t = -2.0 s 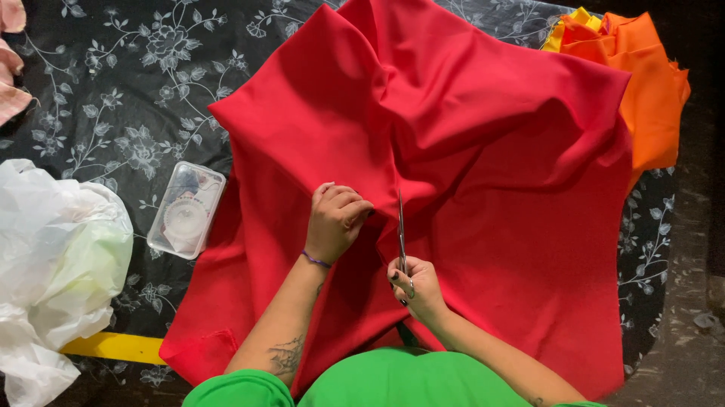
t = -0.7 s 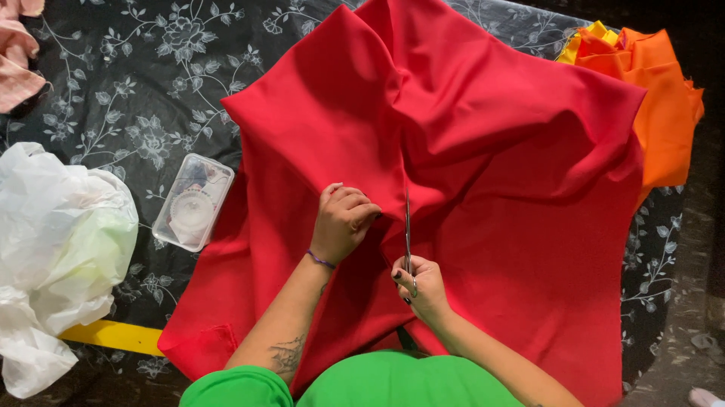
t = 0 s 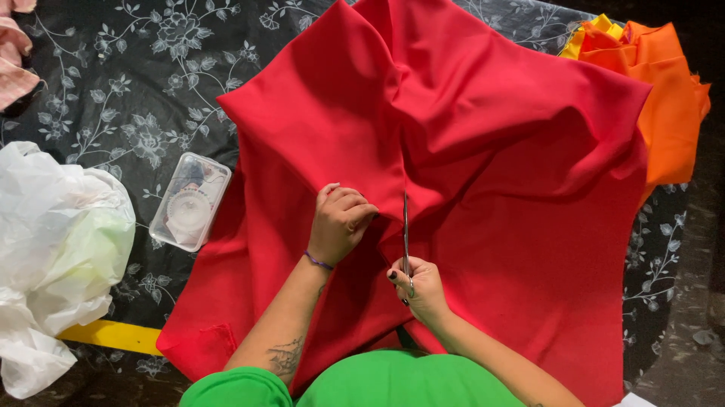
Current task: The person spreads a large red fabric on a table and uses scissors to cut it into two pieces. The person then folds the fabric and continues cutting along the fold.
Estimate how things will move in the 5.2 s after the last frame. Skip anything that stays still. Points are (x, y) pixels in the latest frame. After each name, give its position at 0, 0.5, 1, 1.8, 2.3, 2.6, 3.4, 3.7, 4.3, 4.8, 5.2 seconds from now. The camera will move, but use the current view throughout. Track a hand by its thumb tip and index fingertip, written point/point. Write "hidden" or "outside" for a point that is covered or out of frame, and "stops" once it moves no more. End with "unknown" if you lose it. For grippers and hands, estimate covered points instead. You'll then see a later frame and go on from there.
large red fabric: (421, 194) (424, 196) (429, 197) (432, 200) (432, 201) (431, 201) (431, 202) (424, 210) (431, 223) (441, 235) (435, 207)
metal scissors: (406, 251) (404, 247) (403, 239) (403, 233) (403, 232) (402, 232) (403, 238) (474, 264) (589, 294) (585, 247) (594, 107)
left hand: (374, 211)/(375, 213) (375, 213)/(376, 215) (373, 217)/(375, 219) (373, 223)/(376, 225) (374, 223)/(377, 226) (373, 224)/(376, 226) (371, 224)/(374, 225) (330, 234)/(324, 207) (307, 298)/(285, 248) (314, 224)/(310, 202) (306, 107)/(265, 72)
right hand: (387, 270)/(393, 274) (385, 269)/(390, 274) (392, 257)/(385, 263) (390, 248)/(388, 254) (388, 248)/(390, 255) (386, 250)/(392, 259) (386, 252)/(391, 261) (451, 290)/(463, 288) (557, 311)/(589, 314) (554, 270)/(579, 265) (558, 139)/(607, 117)

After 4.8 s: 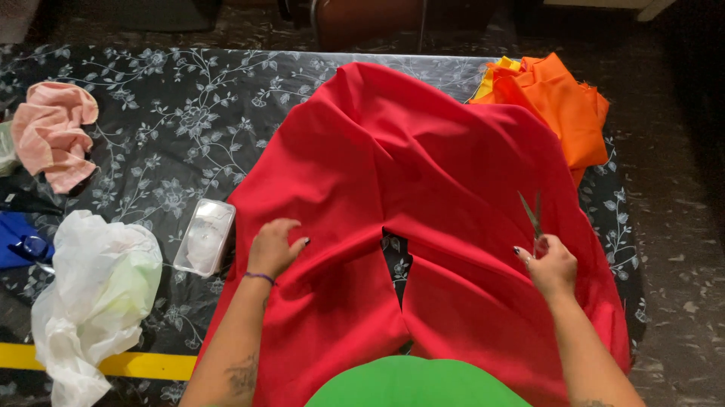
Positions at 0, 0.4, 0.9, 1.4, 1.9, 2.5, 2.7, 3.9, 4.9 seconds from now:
large red fabric: (417, 240) (409, 218) (410, 252) (415, 269) (418, 243) (409, 190) (414, 202) (398, 210) (392, 208)
metal scissors: (536, 225) (507, 115) (479, 214) (435, 182) (522, 133) (584, 42) (494, 129) (401, 260) (393, 241)
left hand: (304, 241)/(300, 224) (290, 153)/(257, 134) (329, 264)/(344, 253) (371, 197)/(375, 192) (326, 180)/(329, 176) (266, 37)/(247, 3) (317, 138)/(302, 100) (380, 282)/(363, 242) (364, 269)/(360, 269)
right hand: (516, 250)/(537, 242) (488, 143)/(520, 120) (483, 240)/(482, 229) (421, 208)/(425, 190) (509, 162)/(505, 142) (554, 57)/(571, 37) (478, 151)/(492, 129) (395, 280)/(395, 281) (383, 251)/(383, 260)

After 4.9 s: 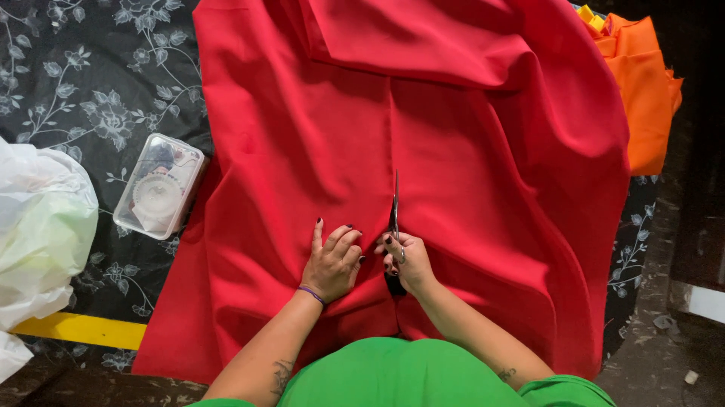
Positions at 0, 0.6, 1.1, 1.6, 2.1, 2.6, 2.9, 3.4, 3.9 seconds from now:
metal scissors: (397, 222) (395, 219) (395, 222) (394, 223) (396, 222) (395, 197) stops
right hand: (384, 233)/(380, 240) (383, 231)/(381, 241) (380, 232)/(381, 247) (379, 237)/(382, 245) (383, 233)/(383, 243) (382, 205)/(384, 224) stops

